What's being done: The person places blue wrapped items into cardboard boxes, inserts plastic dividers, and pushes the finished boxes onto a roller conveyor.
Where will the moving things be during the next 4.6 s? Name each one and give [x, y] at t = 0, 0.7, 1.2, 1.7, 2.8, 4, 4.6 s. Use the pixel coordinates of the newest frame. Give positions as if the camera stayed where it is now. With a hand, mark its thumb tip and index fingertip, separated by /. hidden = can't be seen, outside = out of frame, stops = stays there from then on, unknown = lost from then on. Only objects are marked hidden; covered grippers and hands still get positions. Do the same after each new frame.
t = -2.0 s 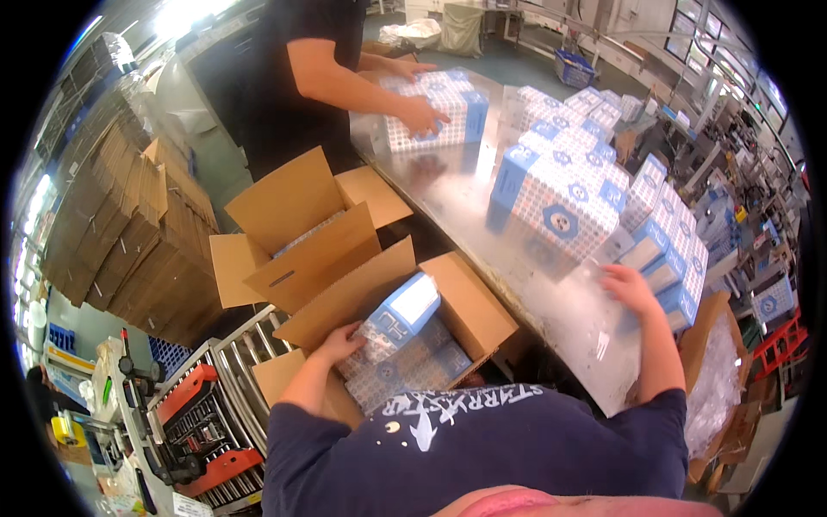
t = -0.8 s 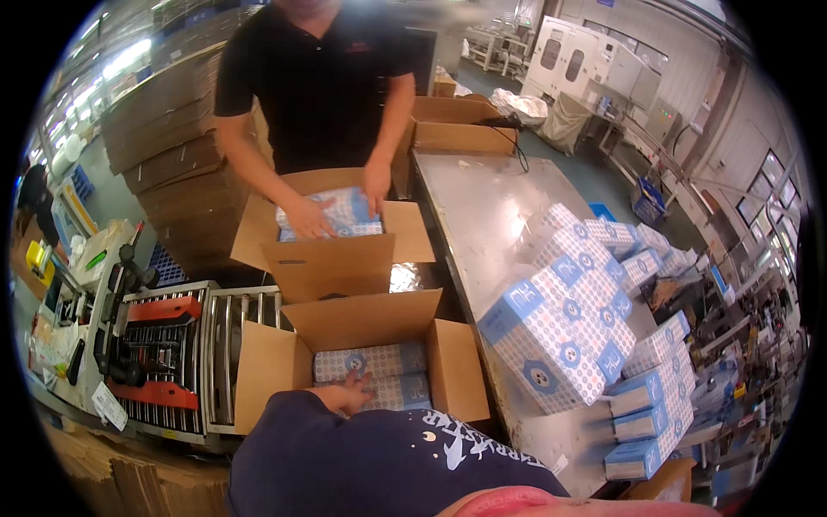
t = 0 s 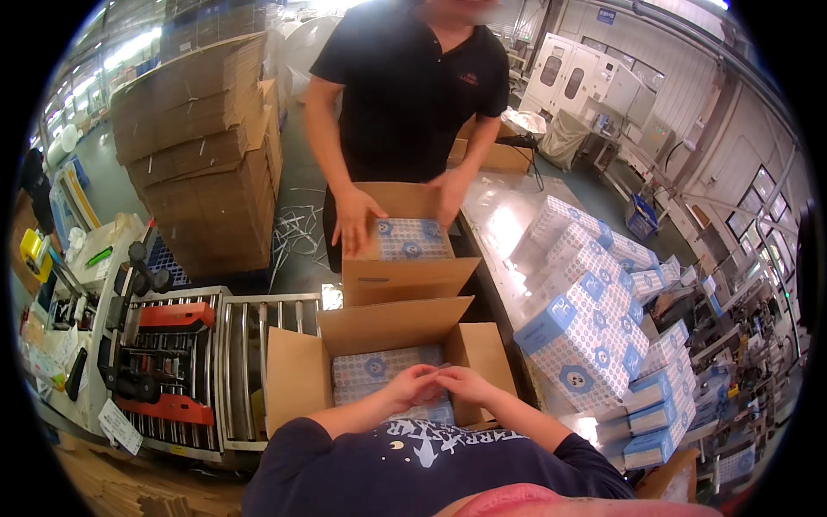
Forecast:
bunch of blue and white tissue packs: [581, 346] [581, 346] [581, 346] [581, 346] [579, 320] [409, 388] [385, 396]
left hand: [435, 375]/[439, 373] [421, 422]/[420, 416] [410, 425]/[406, 422] [421, 428]/[415, 418] [561, 335]/[539, 311] [405, 379]/[405, 337] [338, 408]/[335, 367]
right hand: [436, 381]/[430, 380] [475, 398]/[470, 396] [475, 406]/[472, 405] [618, 345]/[613, 342] [594, 345]/[611, 325] [509, 367]/[510, 346] [426, 385]/[436, 348]

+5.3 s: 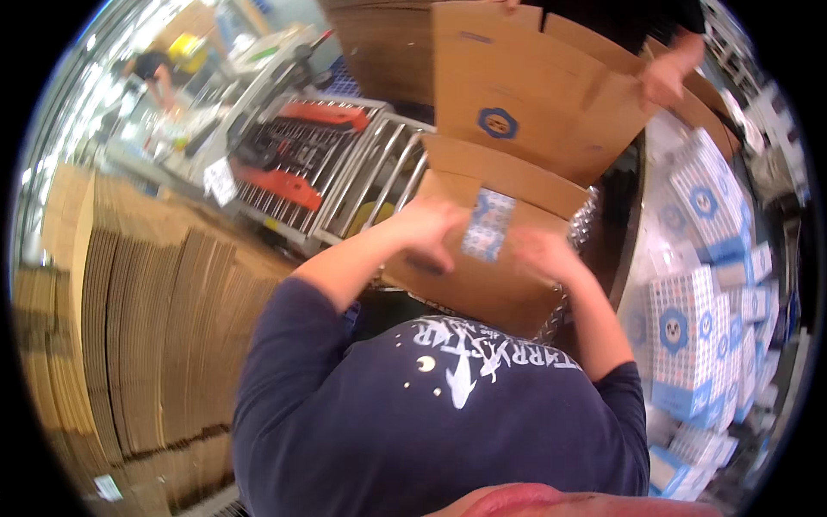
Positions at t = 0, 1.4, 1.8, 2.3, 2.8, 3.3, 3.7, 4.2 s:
brown cardboard box: [488, 239] [321, 129] [288, 129] [239, 151] hidden hidden hidden hidden
brown cardboard box: hidden hidden hidden [81, 248] [87, 316] [443, 229] [456, 199] [475, 193]
left hand: [445, 278]/[463, 232] [322, 119]/[318, 102] [313, 137]/[298, 115] [117, 208]/[82, 203] [195, 272]/[149, 292] [460, 180]/[435, 146] [420, 108]/[404, 61] [410, 232]/[447, 197]
right hand: [516, 251]/[515, 231] [352, 119]/[379, 105] [416, 274]/[419, 277] [517, 285]/[518, 283] [517, 300]/[517, 294] [492, 265]/[471, 217] [545, 247]/[543, 203] [503, 212]/[519, 171]

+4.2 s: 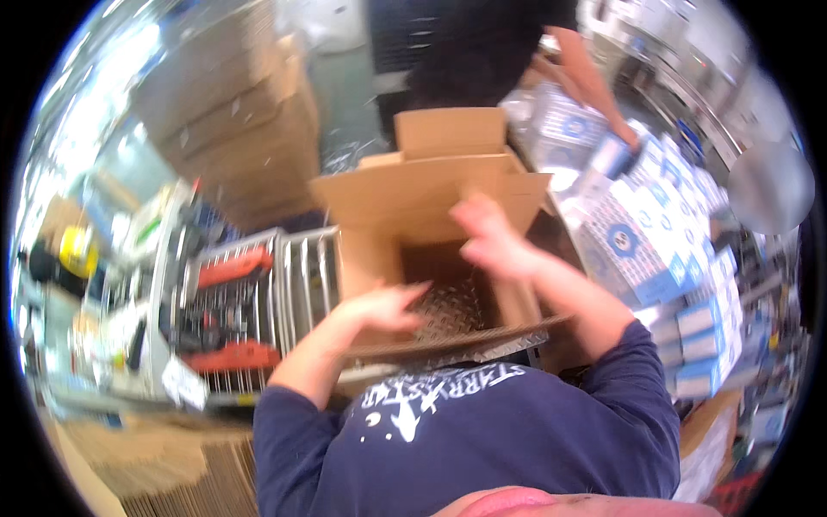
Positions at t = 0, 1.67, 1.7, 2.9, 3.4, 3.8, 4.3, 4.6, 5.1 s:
brown cardboard box: [437, 258] [457, 299] [458, 300] [477, 298] stops
bunch of blue and white tissue packs: [642, 237] [642, 237] [642, 237] [640, 276] [627, 219] [507, 289] [491, 322] [486, 317] [482, 316]
left hand: [410, 323]/[415, 276] [378, 342]/[376, 312] [377, 345]/[370, 313] [607, 271]/[600, 249] [572, 283]/[571, 252] [465, 274]/[468, 251] [469, 345]/[472, 299] [464, 343]/[469, 301] [454, 345]/[461, 319]
right hand: [467, 258]/[457, 219] [546, 302]/[541, 274] [542, 308]/[542, 277] [672, 286]/[662, 276] [660, 297]/[663, 267] [632, 338]/[611, 318] [680, 475]/[681, 482] [667, 440]/[668, 445] [662, 458]/[661, 461]

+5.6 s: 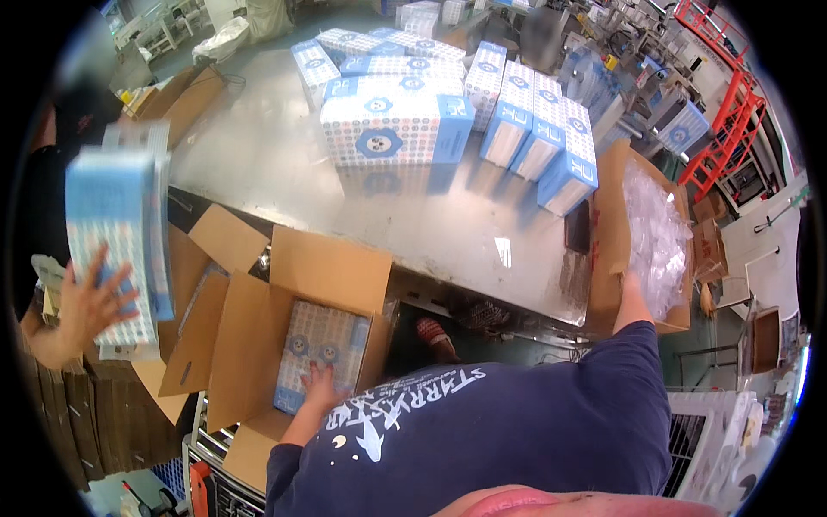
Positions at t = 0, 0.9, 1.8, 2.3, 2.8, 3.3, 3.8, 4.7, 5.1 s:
brown cardboard box: [304, 343] [304, 343] [304, 343] [304, 343] [304, 343] [304, 343] [304, 343] [304, 343] [286, 375]
bunch of blue and white tissue packs: [394, 123] [394, 123] [378, 131] [370, 142] [434, 192] [426, 191] [346, 118] [305, 377] [294, 386]
left hand: [345, 393]/[327, 367] [265, 326]/[272, 313] [349, 149]/[344, 166] [344, 144]/[318, 156] [375, 169]/[362, 167] [377, 191]/[373, 200] [261, 166]/[238, 144] [346, 455]/[300, 425] [348, 469]/[309, 440]
right hand: [618, 275]/[619, 275] [293, 326]/[276, 322] [403, 72]/[403, 64] [394, 94]/[386, 84] [614, 153]/[613, 133] [490, 161]/[474, 176] [409, 109]/[386, 108] [349, 277]/[331, 255] [335, 352]/[298, 347]

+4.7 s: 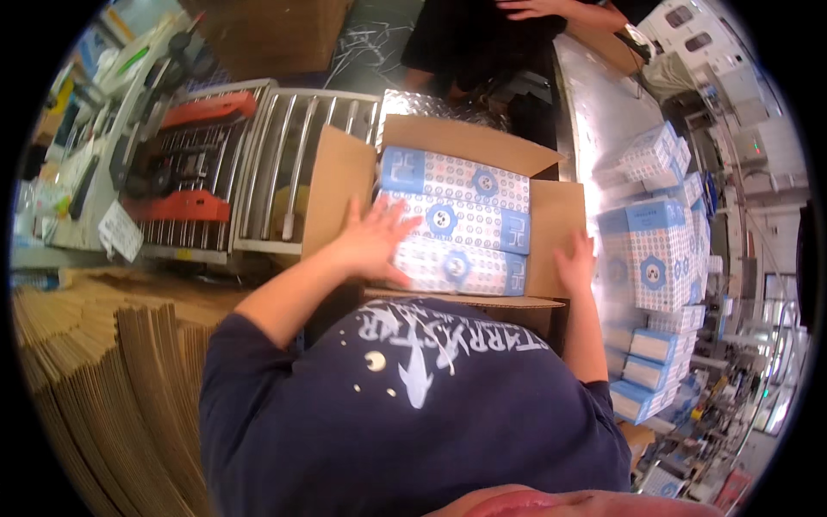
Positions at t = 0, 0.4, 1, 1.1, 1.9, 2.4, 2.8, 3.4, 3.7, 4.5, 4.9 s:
brown cardboard box: [450, 217] [448, 200] [446, 214] [447, 211] [204, 116] [165, 133] [165, 133] [165, 133] hidden hidden hidden
bunch of blue and white tissue packs: [452, 222] [435, 210] [456, 207] [458, 210] hidden hidden hidden hidden hidden hidden hidden
brown cardboard box: hidden hidden hidden hidden hidden hidden hidden hidden hidden [517, 230] [481, 186]
left hand: [394, 286]/[414, 228] [393, 296]/[406, 242] [404, 219]/[384, 184] [406, 207]/[393, 180] [223, 99]/[209, 86] [274, 185]/[271, 167] [289, 201]/[289, 183] unknown
right hand: [553, 252]/[566, 233] [483, 249]/[478, 210] [513, 191]/[522, 186] [511, 211]/[523, 189] [287, 91]/[309, 76] [358, 170]/[362, 176] [387, 266]/[384, 262] [484, 279]/[484, 273] [508, 257]/[503, 245] [587, 255]/[567, 213] [499, 190]/[506, 161]

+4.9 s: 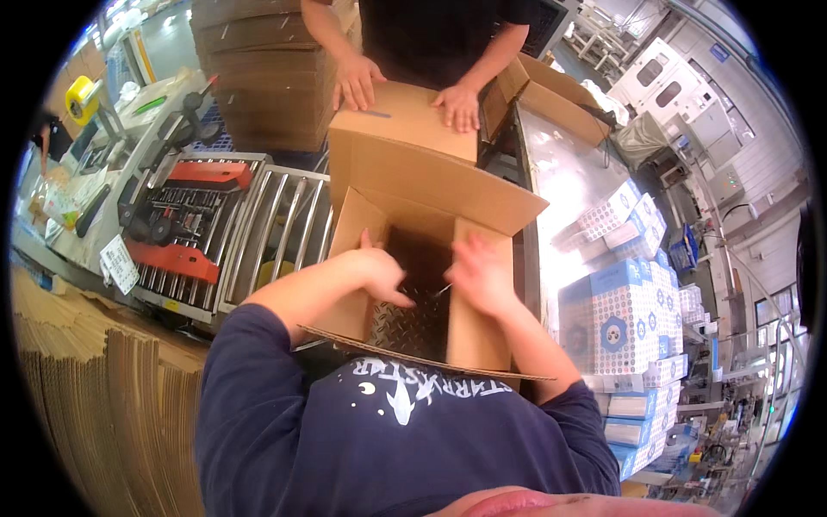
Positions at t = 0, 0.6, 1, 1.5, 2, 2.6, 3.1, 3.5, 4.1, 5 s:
brown cardboard box: [426, 265] [402, 280] [453, 290] [389, 248] [436, 289] [442, 294] stops
bunch of blue and white tissue packs: [627, 317] [627, 317] [627, 317] [627, 317] [627, 317] [596, 339] [583, 345] [603, 330] [650, 248] [412, 311]
left hand: [415, 303]/[415, 263] [345, 279]/[322, 230] [352, 318]/[349, 324] [400, 331]/[423, 299] [343, 305]/[331, 261] [460, 341]/[445, 313] [558, 316]/[552, 304] [563, 330]/[570, 311] [569, 266]/[606, 230] [421, 337]/[439, 299]
right hand: [456, 271]/[463, 244] [459, 306]/[450, 272] [563, 274]/[555, 266] [527, 264]/[524, 228] [518, 321]/[530, 300] [630, 319]/[646, 307] [619, 374]/[615, 359] [629, 371]/[628, 350] [596, 361]/[611, 334] [606, 501]/[610, 501]

